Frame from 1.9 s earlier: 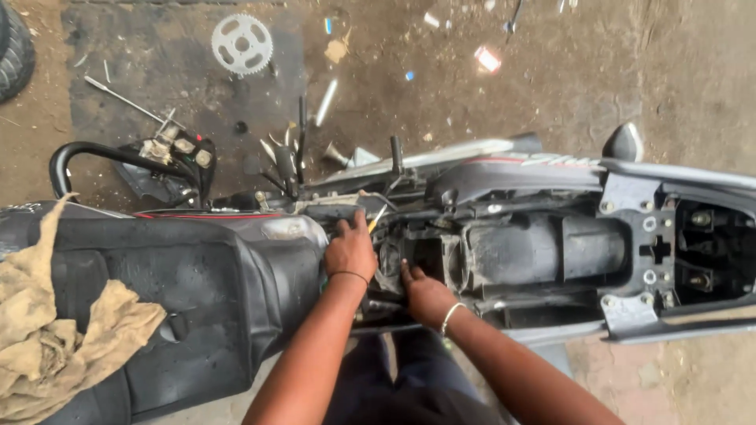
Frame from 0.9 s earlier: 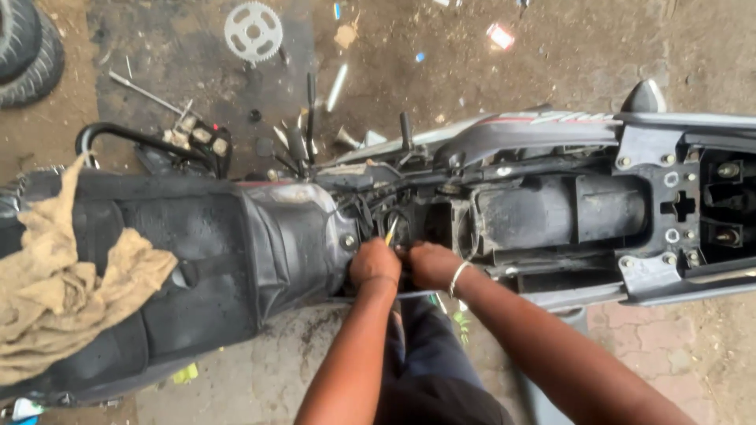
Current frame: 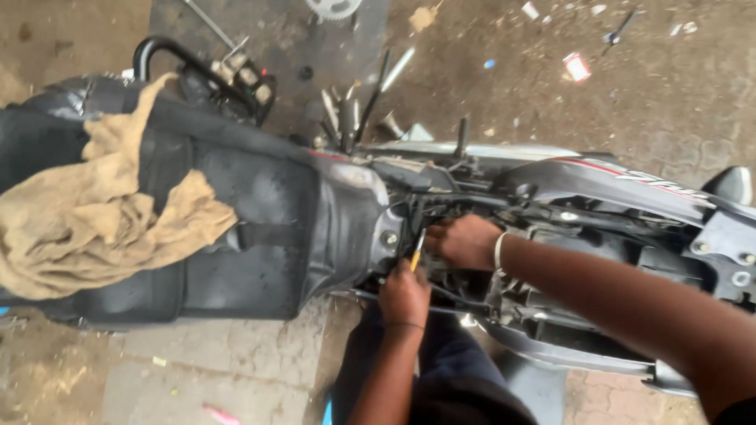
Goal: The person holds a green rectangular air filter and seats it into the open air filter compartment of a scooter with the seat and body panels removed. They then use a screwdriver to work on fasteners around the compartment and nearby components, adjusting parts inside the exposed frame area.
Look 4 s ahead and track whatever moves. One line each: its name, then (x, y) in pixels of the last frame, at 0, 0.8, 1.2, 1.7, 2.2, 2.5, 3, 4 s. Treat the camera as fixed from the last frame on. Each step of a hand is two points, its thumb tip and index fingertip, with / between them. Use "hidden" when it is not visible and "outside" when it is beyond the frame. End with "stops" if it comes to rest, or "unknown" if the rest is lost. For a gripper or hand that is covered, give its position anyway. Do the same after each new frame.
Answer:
yellow-handled screwdriver: (415, 259) (419, 255) (418, 267) (421, 276) (474, 282) (463, 266) (455, 261) (447, 276)
left hand: (416, 268)/(409, 271) (431, 266)/(415, 268) (426, 265)/(414, 262) (425, 278)/(415, 273) (432, 276)/(420, 265) (428, 268)/(412, 255) (425, 258)/(415, 258) (423, 260)/(411, 263)
right hand: (443, 256)/(429, 242) (441, 264)/(431, 254) (453, 262)/(429, 254) (445, 286)/(442, 268) (488, 306)/(477, 282) (483, 281)/(472, 269) (472, 267)/(471, 271) (467, 297)/(459, 292)

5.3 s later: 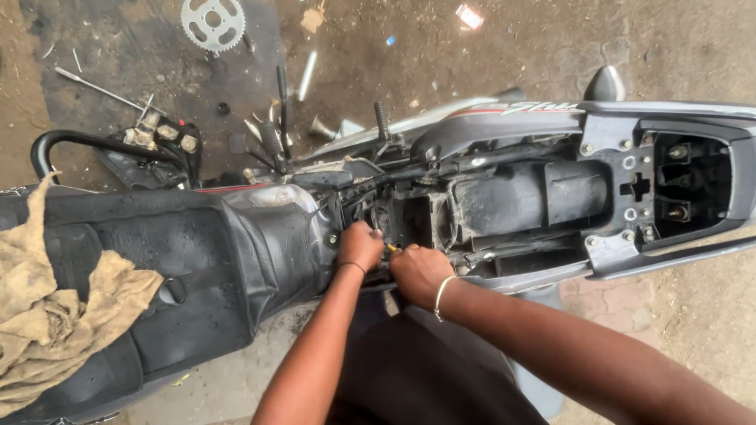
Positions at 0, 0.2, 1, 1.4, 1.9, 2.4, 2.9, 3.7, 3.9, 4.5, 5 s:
yellow-handled screwdriver: (393, 249) (391, 248) (384, 249) (393, 253) (387, 241) (417, 249) (414, 244) (411, 242) (414, 244) (410, 232) (407, 223)
left hand: (379, 231)/(373, 237) (376, 229)/(371, 241) (377, 238)/(376, 240) (366, 244)/(363, 247) (376, 229)/(369, 239) (374, 236)/(361, 239) (369, 240)/(359, 245) (375, 255)/(370, 256) (371, 252)/(367, 253) (371, 255)/(371, 255) (375, 214)/(367, 200)
right hand: (405, 267)/(405, 262) (408, 273)/(402, 261) (401, 276)/(397, 271) (407, 265)/(400, 260) (401, 264)/(400, 260) (437, 269)/(426, 258) (432, 252)/(423, 251) (438, 260)/(428, 256) (437, 256)/(421, 250) (427, 263)/(421, 259) (430, 243)/(417, 224)

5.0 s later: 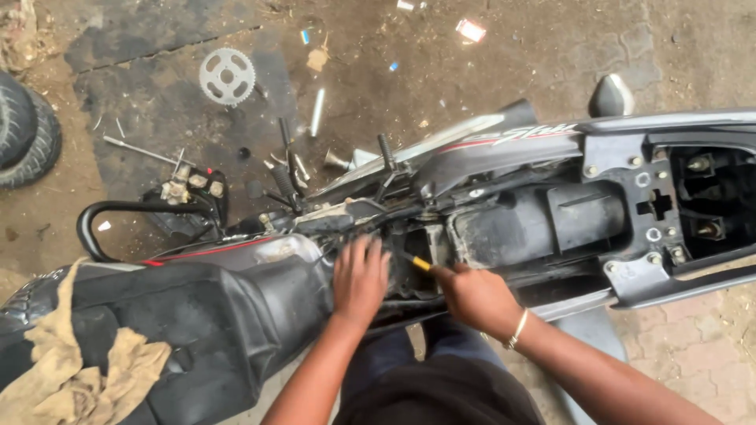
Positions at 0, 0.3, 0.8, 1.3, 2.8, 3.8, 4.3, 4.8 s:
yellow-handled screwdriver: (423, 264) (414, 240) (412, 241) (411, 254) (415, 253) (411, 254) (449, 280) (432, 274)
left hand: (390, 257)/(383, 243) (389, 239)/(388, 239) (391, 239)/(387, 240) (396, 242)/(384, 207) (401, 237)/(385, 212) (402, 229)/(386, 213) (401, 238)/(388, 203) (395, 242)/(391, 192)
right hand: (447, 285)/(434, 265) (428, 264)/(422, 245) (423, 271)/(419, 250) (419, 286)/(418, 262) (421, 288)/(424, 262) (421, 290)/(421, 258) (464, 289)/(460, 285) (447, 276)/(449, 278)

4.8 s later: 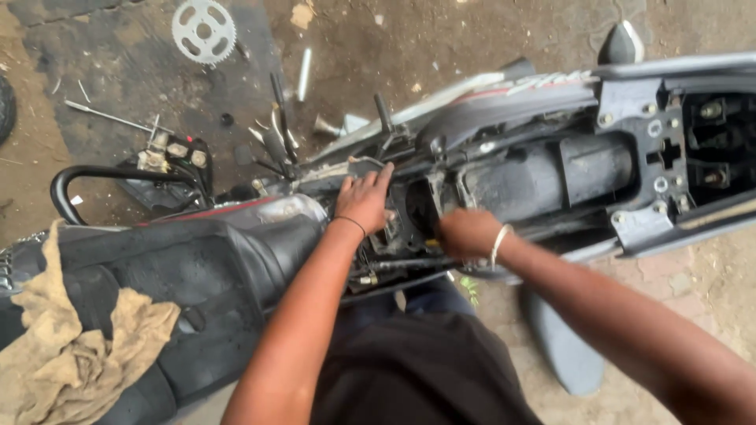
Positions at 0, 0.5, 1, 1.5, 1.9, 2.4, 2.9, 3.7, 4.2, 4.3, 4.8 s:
yellow-handled screwdriver: (432, 242) (434, 236) (443, 253) (458, 251) (473, 249) (511, 253) (489, 267) (443, 225) (436, 224) (436, 223) (477, 216)
left hand: (392, 212)/(386, 159) (400, 221)/(390, 177) (426, 274)/(415, 250) (436, 277)/(421, 259) (433, 269)/(417, 240) (419, 198)/(417, 190) (420, 208)/(416, 192) (430, 217)/(416, 183) (428, 218)/(414, 185) (427, 217)/(415, 185) (439, 242)/(421, 230)
right hand: (447, 243)/(449, 245) (451, 237)/(447, 239) (459, 270)/(461, 270) (469, 264)/(469, 266) (499, 269)/(484, 255) (523, 289)/(523, 268) (506, 303)/(505, 283) (439, 250)/(458, 240) (445, 240)/(455, 236) (446, 240)/(454, 238) (462, 237)/(479, 234)

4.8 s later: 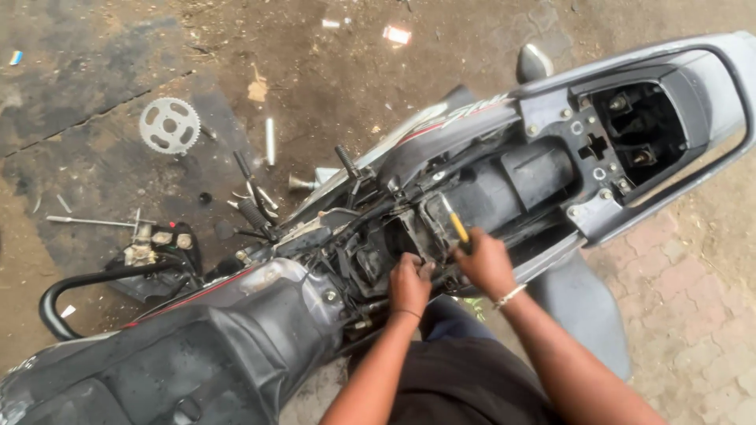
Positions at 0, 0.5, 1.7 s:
yellow-handled screwdriver: (459, 228) (451, 234) (551, 317)
left hand: (430, 260)/(410, 253) (431, 258)/(419, 254) (425, 372)/(418, 356)
right hand: (450, 251)/(466, 245) (446, 254)/(461, 247) (538, 327)/(543, 332)

